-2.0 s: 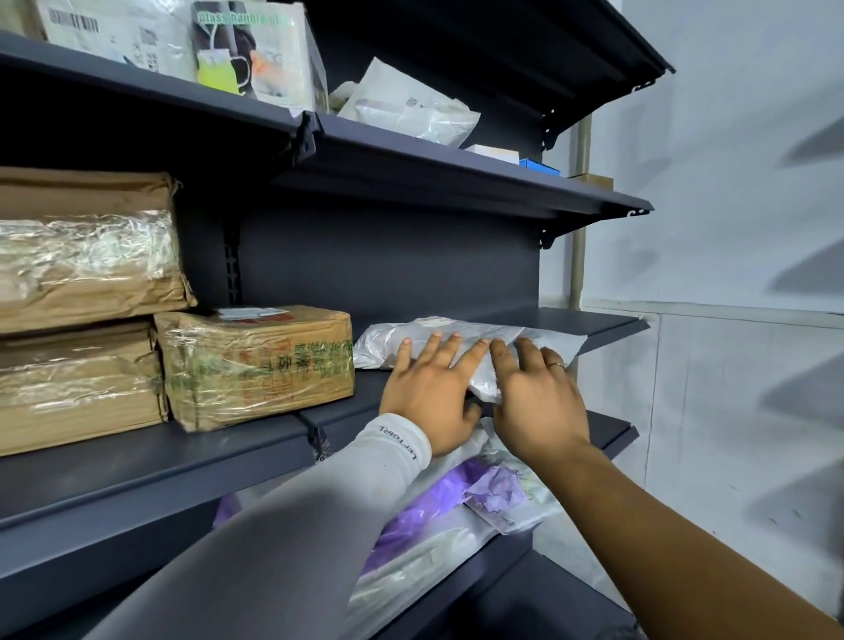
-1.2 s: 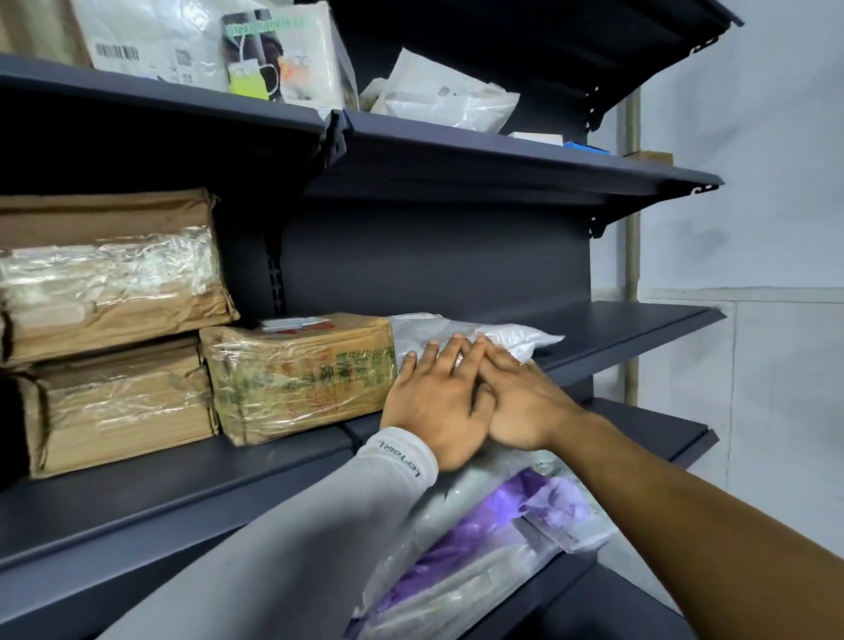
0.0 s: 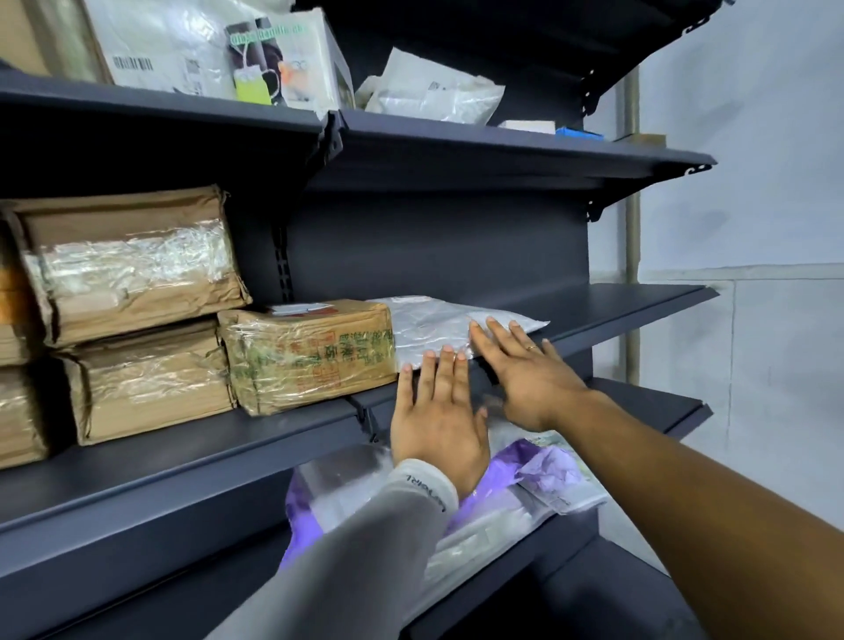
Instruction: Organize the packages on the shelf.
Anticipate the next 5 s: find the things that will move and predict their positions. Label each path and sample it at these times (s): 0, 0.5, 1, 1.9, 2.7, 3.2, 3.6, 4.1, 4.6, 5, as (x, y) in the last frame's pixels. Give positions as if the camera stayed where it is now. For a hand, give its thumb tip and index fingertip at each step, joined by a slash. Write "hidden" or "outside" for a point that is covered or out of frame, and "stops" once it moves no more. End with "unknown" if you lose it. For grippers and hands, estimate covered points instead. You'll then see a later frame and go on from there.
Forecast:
puffy translucent white package: (369, 486) (369, 486) (407, 477) (408, 478) (512, 490) (693, 491) outside (662, 289) (430, 266) (415, 282)
left hand: (481, 397)/(455, 345) (464, 566)/(435, 510) (441, 500)/(418, 445) (439, 506)/(427, 462) (534, 542)/(527, 482) (701, 567)/(689, 492) outside (688, 379)/(685, 303) (446, 302)/(442, 255) (407, 276)/(423, 226)
right hand: (487, 394)/(474, 320) (527, 499)/(497, 416) (489, 477)/(458, 415) (511, 479)/(457, 430) (629, 529)/(572, 448) (838, 566)/(760, 453) outside outside/(781, 262) (555, 315)/(498, 235) (504, 307)/(468, 225)

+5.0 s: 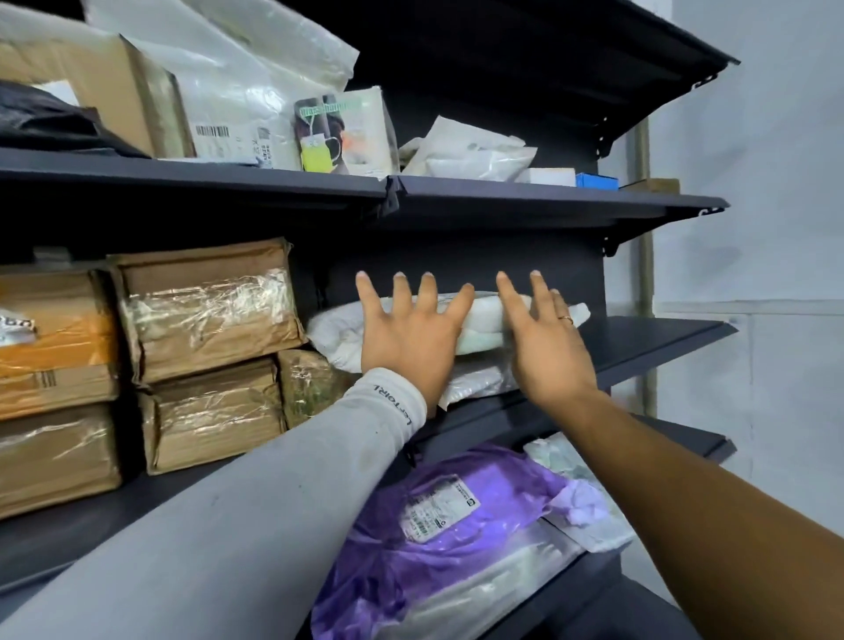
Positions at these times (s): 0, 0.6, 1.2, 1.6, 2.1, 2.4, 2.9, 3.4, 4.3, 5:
puffy translucent white package: (455, 323) (426, 325) stops
purple plastic package: (435, 528) (435, 528) (435, 528) (435, 528) (435, 528) (435, 528) (435, 528) (425, 514) (462, 533) (743, 584)
left hand: (453, 321)/(467, 276) (455, 339)/(447, 297) (461, 345)/(433, 301) (452, 362)/(431, 312) (480, 521)/(466, 445) (473, 575)/(467, 504) (444, 576)/(415, 504) (443, 584)/(408, 519) (442, 584)/(427, 525) (672, 639)/(648, 545)
right hand: (539, 348)/(506, 274) (472, 345)/(473, 302) (460, 346)/(462, 301) (476, 360)/(475, 309) (533, 463)/(526, 400) (525, 521)/(511, 466) (502, 546)/(484, 489) (486, 543)/(446, 481) (551, 545)/(500, 491) outside/(777, 533)

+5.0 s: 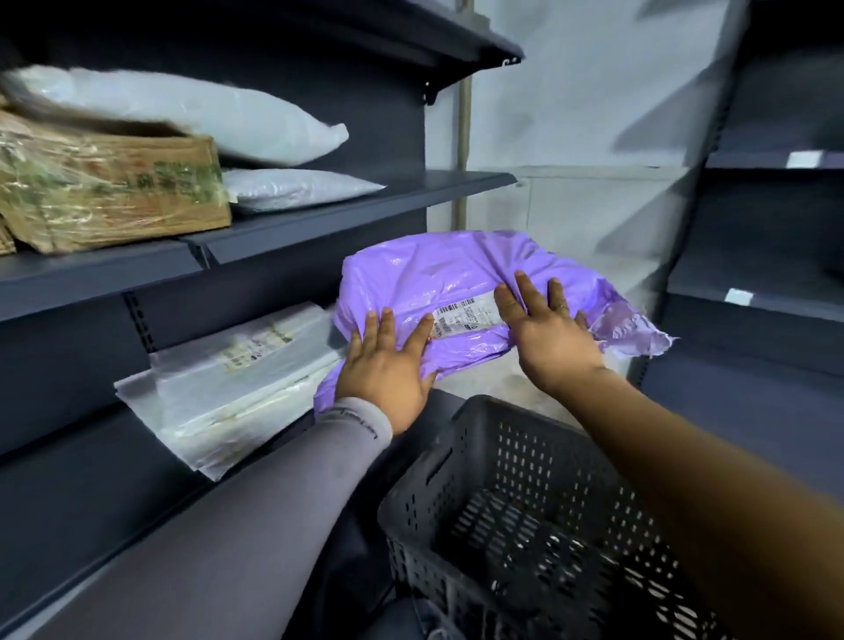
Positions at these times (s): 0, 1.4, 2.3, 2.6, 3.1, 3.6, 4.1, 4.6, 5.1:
purple plastic package: (468, 297) (206, 4) (169, 48) (178, 65) (174, 40) (183, 56) stops
flat gray mailer with yellowed label: (244, 367) (244, 367) (244, 367) (244, 367) (244, 367) (244, 367) (244, 367) (247, 349) (253, 353)
left hand: (433, 363)/(424, 309) (191, 14)/outside (217, 98)/(170, 19) (226, 112)/(169, 37) (241, 129)/(220, 40) (301, 311)/(297, 242) (271, 393)/(253, 343) (288, 387)/(262, 344) (284, 391)/(261, 365)
right hand: (537, 327)/(504, 286) (318, 68)/(296, 18) (252, 96)/(241, 27) (248, 99)/(234, 45) (273, 133)/(265, 69) (321, 259)/(309, 202) (331, 359)/(317, 319) (295, 393)/(276, 343) (296, 395)/(283, 355)

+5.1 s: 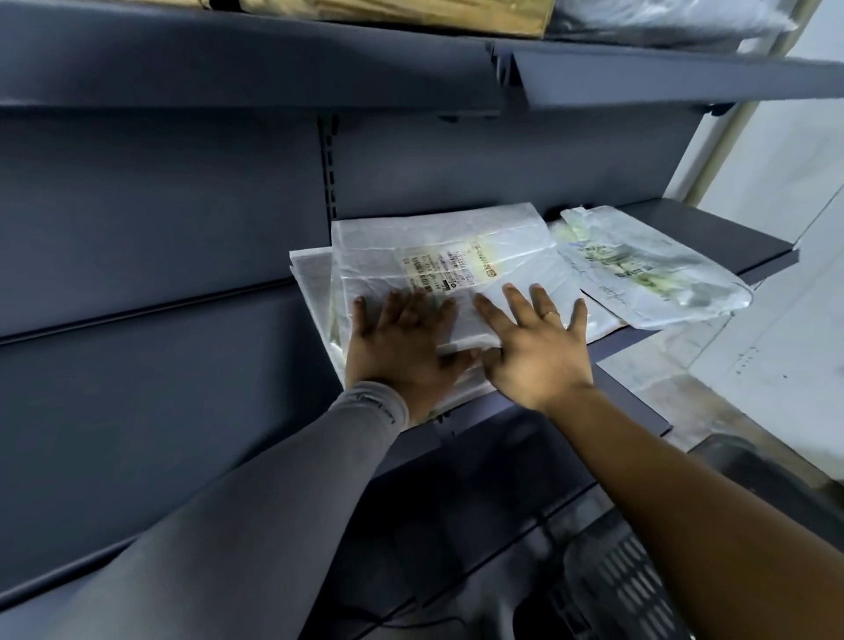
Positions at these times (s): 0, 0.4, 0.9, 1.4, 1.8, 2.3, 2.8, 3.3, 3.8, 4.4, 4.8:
flat gray mailer with yellowed label: (448, 274) (446, 277) (470, 289) (444, 294) (458, 294) (634, 305) outside outside (816, 38) (778, 36) (747, 28)
left hand: (481, 344)/(452, 293) (462, 346)/(446, 296) (461, 357)/(465, 300) (414, 370)/(439, 322) (402, 359)/(448, 299) (504, 375)/(585, 311) outside outside (818, 94)/outside (797, 122)/(808, 48) (795, 110)/(792, 30)
right hand: (484, 348)/(481, 288) (490, 345)/(485, 295) (537, 349)/(509, 314) (529, 370)/(465, 313) (558, 372)/(479, 306) (721, 363)/(634, 299) outside outside outside (836, 120)/(809, 51) (812, 118)/(815, 34)

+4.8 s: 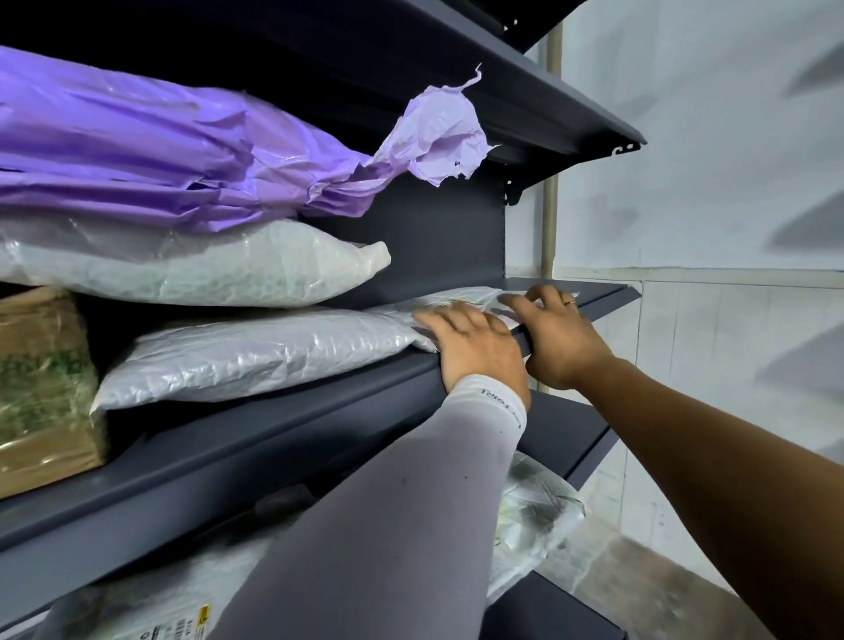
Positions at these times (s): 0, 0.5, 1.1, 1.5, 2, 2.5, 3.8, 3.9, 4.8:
white bubble mailer with orange logo: (171, 594) (171, 594) (171, 594) (171, 594) outside outside (837, 404) (789, 342) (504, 290)
left hand: (502, 369)/(474, 311) (507, 371)/(482, 295) (487, 635)/(459, 474) outside outside outside outside (822, 411)/outside (522, 301)/(524, 263)
right hand: (530, 359)/(503, 302) (510, 384)/(497, 297) (543, 537)/(493, 388) outside/(309, 633) outside/(235, 630) outside outside outside (635, 296)/(552, 273)

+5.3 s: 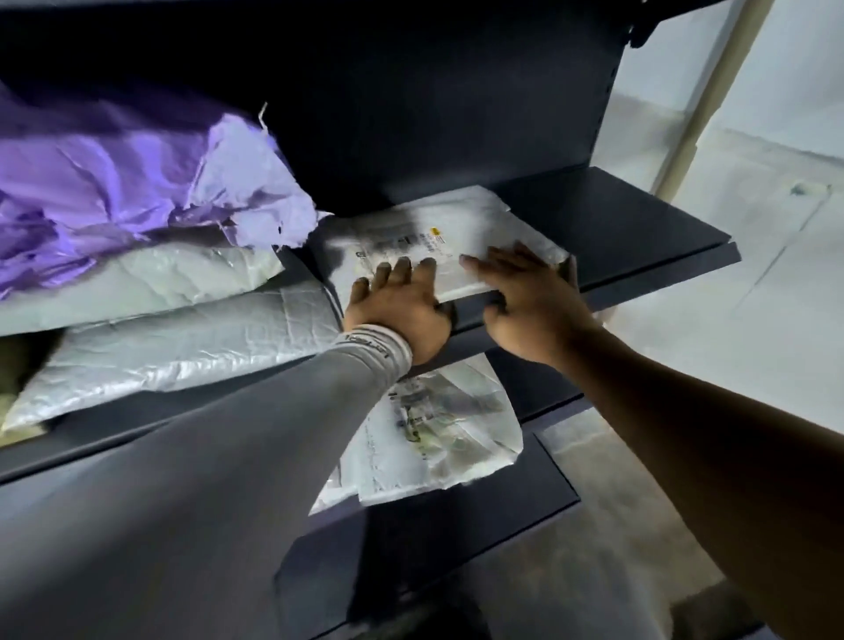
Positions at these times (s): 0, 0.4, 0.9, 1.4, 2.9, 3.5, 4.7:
crumpled white mailer with yellow-green stains: (435, 429) (435, 429) (435, 429) (435, 429) (540, 461) (609, 585) hidden
left hand: (447, 301)/(431, 255) (459, 293)/(447, 250) (462, 436)/(448, 365) (439, 489)/(423, 419) (465, 509)/(510, 445) (468, 606)/(549, 515) outside
right hand: (488, 309)/(462, 254) (462, 321)/(459, 265) (485, 442)/(474, 364) (456, 495)/(446, 421) (560, 489)/(526, 443) (624, 576)/(572, 505) outside

